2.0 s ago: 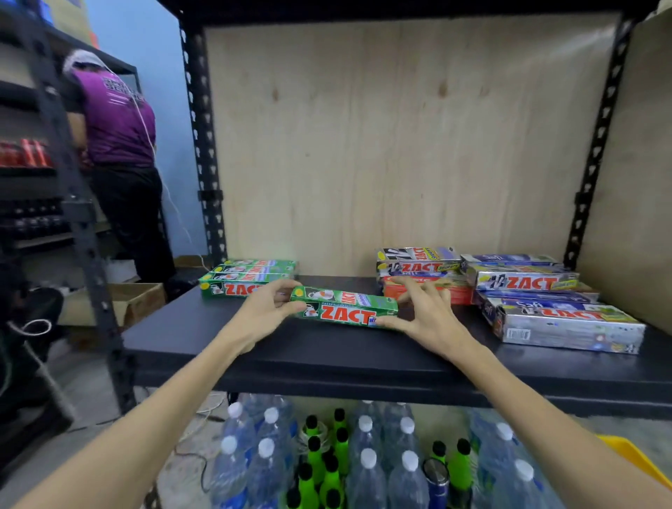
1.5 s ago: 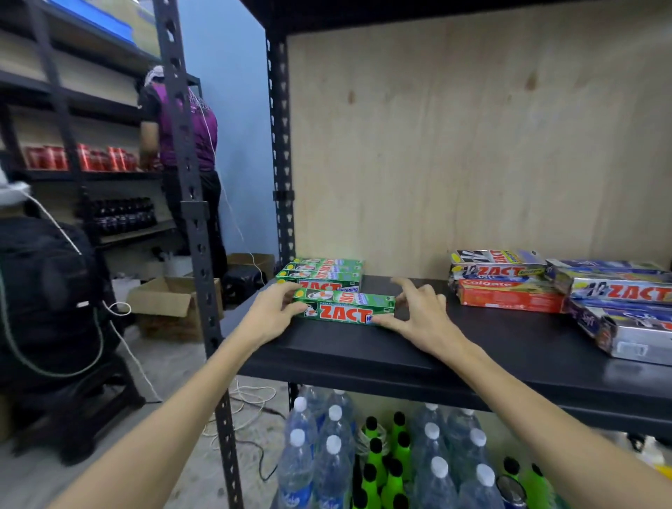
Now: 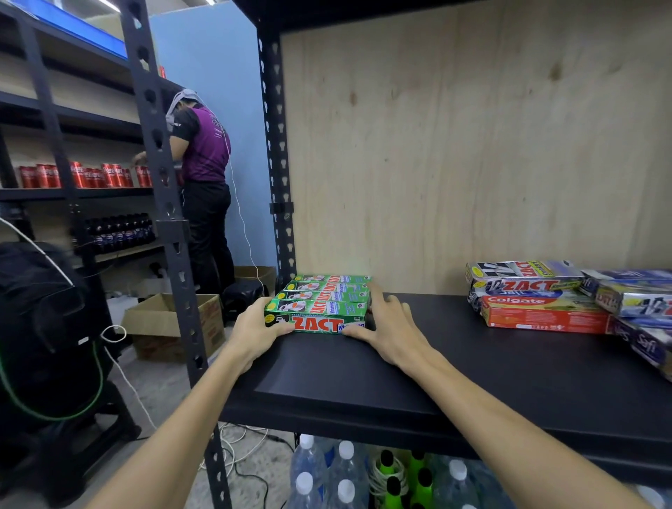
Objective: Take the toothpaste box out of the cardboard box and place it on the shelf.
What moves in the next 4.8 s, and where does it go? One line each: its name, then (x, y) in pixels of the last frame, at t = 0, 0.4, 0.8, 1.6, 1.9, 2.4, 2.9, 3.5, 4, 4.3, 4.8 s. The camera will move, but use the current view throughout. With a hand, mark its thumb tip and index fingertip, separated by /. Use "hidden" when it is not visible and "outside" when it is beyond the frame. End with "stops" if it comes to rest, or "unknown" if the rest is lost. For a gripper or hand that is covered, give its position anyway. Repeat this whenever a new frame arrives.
silver ZACT toothpaste box: (525, 277) (525, 277) (525, 277) (506, 273) (459, 278) (417, 290) stops
left hand: (293, 322)/(274, 294) (310, 328)/(266, 282) (445, 304)/(424, 274) (477, 276)/(461, 256) (432, 283)/(416, 269) (398, 295)/(384, 280) (392, 290)/(378, 275) (418, 284)/(399, 254) (526, 306)/(505, 273) (642, 323)/(609, 291) outside
right hand: (343, 325)/(369, 282) (355, 317)/(384, 287) (506, 292)/(539, 273) (531, 277)/(560, 251) (481, 281)/(510, 257) (434, 291)/(464, 270) (440, 289)/(465, 266) (445, 273)/(471, 250) (559, 309)/(577, 278) outside outside

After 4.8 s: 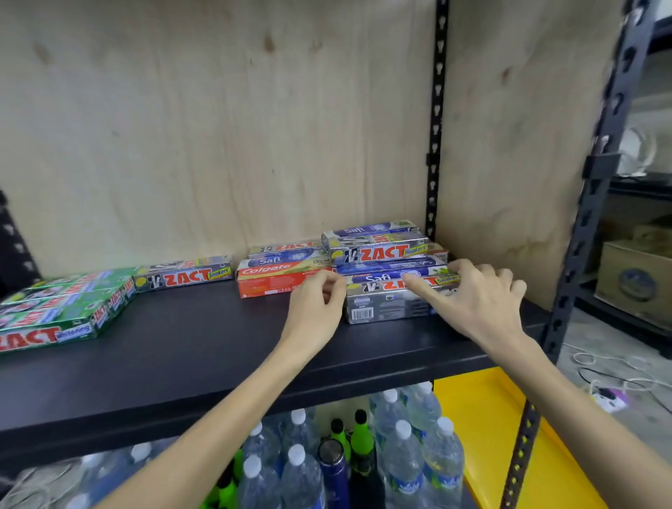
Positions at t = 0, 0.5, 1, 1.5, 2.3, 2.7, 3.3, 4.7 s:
silver ZACT toothpaste box: (404, 296) (364, 306) (206, 333) (167, 302) (169, 283) (156, 276) stops
silver ZACT toothpaste box: (286, 249) (286, 249) (286, 249) (286, 249) (286, 249) (286, 249) (277, 246) (239, 272)
left hand: (344, 276)/(347, 279) (310, 312)/(307, 301) (149, 342)/(153, 309) (130, 306)/(133, 287) (138, 292)/(134, 266) (167, 270)/(162, 251) (260, 247)/(248, 252) (205, 278)/(179, 269)
right hand: (411, 277)/(459, 273) (370, 303)/(415, 289) (232, 334)/(263, 306) (194, 303)/(211, 268) (200, 282)/(227, 257) (209, 253)/(243, 232) (273, 247)/(312, 238) (263, 269)/(294, 261)

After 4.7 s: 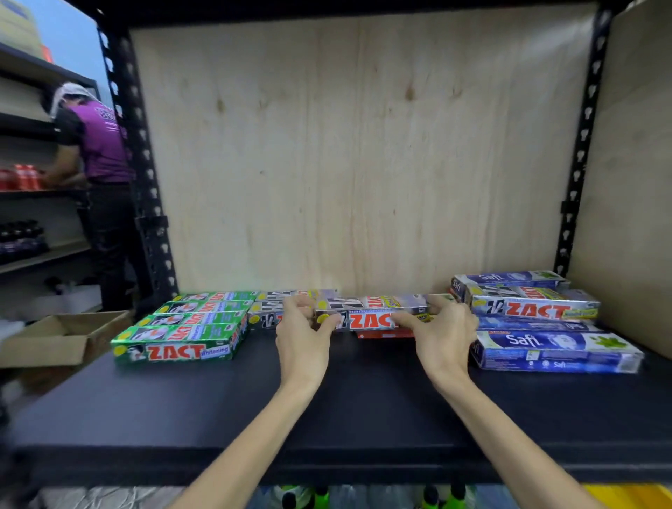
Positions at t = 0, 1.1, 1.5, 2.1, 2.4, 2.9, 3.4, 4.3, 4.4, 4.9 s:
silver ZACT toothpaste box: (372, 314) (290, 333) (293, 326) stops
silver ZACT toothpaste box: (533, 303) (533, 303) (533, 303) (533, 303) (533, 303) (533, 303) (533, 303) (523, 300) (523, 298) (419, 333)
left hand: (338, 315)/(314, 304) (261, 333)/(246, 311) (263, 324)/(248, 300) (263, 326)/(251, 303) (263, 324)/(255, 305) (281, 325)/(267, 300) (428, 327)/(404, 300) (492, 301)/(478, 287) (487, 302)/(474, 286) (380, 336)/(367, 311)
right hand: (392, 313)/(421, 307) (319, 341)/(344, 322) (317, 332)/(340, 297) (320, 328)/(338, 292) (320, 328)/(334, 298) (329, 331)/(350, 302) (475, 322)/(504, 311) (565, 304)/(597, 318) (564, 304)/(599, 314) (453, 346)/(493, 340)

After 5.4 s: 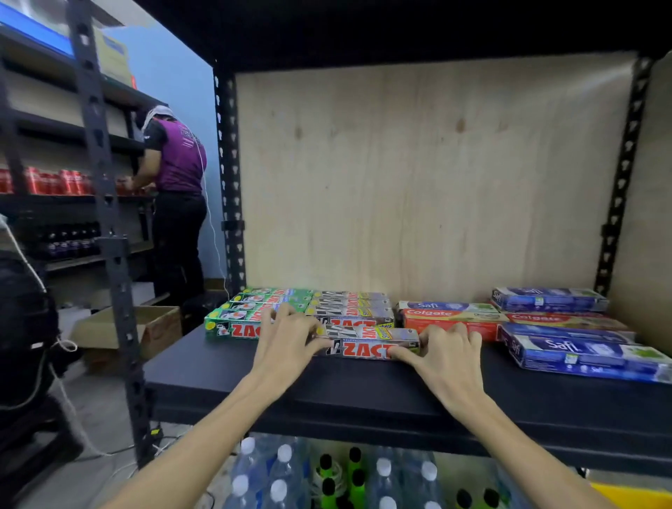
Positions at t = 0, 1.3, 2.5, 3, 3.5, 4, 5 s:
silver ZACT toothpaste box: (368, 344) (347, 332) stops
red Colgate toothpaste box: (454, 324) (454, 324) (463, 331) (465, 354) stops
left hand: (334, 336)/(321, 335) (317, 334)/(305, 306) (456, 339)/(427, 313) (447, 361)/(426, 337) (430, 303)/(417, 291) (411, 313)/(404, 298) (489, 301)/(469, 281)
right hand: (390, 345)/(424, 350) (373, 331)/(404, 302) (513, 335)/(537, 308) (537, 328)/(536, 309) (486, 304)/(489, 276) (467, 318)/(466, 286) (533, 297)/(561, 279)

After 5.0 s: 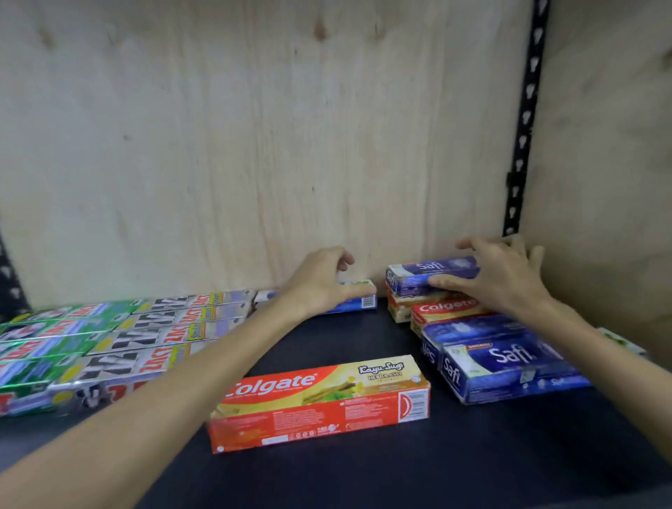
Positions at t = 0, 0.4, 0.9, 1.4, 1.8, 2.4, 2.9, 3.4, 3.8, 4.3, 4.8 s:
blue Safi toothpaste box: (441, 275) (449, 272) (394, 285) (315, 314) stops
blue Safi toothpaste box: (485, 329) (485, 329) (485, 329) (485, 329) (485, 329) (485, 329) (509, 331) (494, 324) (375, 321) (290, 379) (307, 374)
left hand: (375, 289)/(353, 262) (415, 283)/(392, 261) (346, 296)/(338, 279) (270, 317)/(265, 297) (274, 326)/(267, 279) (321, 309)/(310, 288) (459, 337)/(430, 322) (415, 299)/(406, 297) (286, 276)/(297, 306) (219, 350)/(230, 332) (230, 328)/(239, 327)
right hand: (429, 277)/(463, 246) (467, 270)/(501, 251) (420, 284)/(451, 255) (350, 317)/(378, 281) (347, 311)/(371, 275) (412, 294)/(431, 263) (532, 317)/(557, 315) (519, 306)/(534, 283) (434, 303)/(443, 276) (368, 331)/(383, 307) (381, 382)/(384, 309)

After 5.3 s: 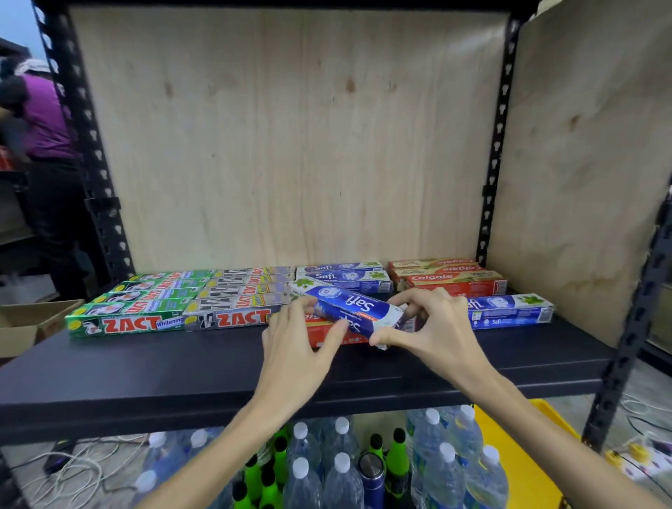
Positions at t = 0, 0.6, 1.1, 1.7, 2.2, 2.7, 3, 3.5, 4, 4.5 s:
blue Safi toothpaste box: (348, 310) (316, 308) (337, 294) (353, 291) (343, 293) (345, 294) (344, 293) (336, 293) stops
blue Safi toothpaste box: (496, 312) (496, 312) (496, 312) (496, 312) (496, 312) (496, 312) (496, 312) (496, 312) (479, 306) (445, 301)
left hand: (342, 320)/(319, 298) (329, 336)/(315, 301) (296, 311)/(307, 286) (318, 301)/(320, 280) (316, 299)/(311, 272) (319, 299)/(311, 281) (321, 299)/(314, 278) (412, 294)/(407, 284) (451, 308)/(439, 293) (415, 295)/(410, 287)
right hand: (372, 339)/(388, 306) (343, 309)/(343, 297) (373, 299)/(375, 270) (382, 297)/(386, 276) (368, 302)/(379, 262) (369, 296)/(383, 267) (387, 282)/(400, 262) (483, 287)/(485, 282) (502, 307)/(505, 285) (482, 307)/(483, 289)

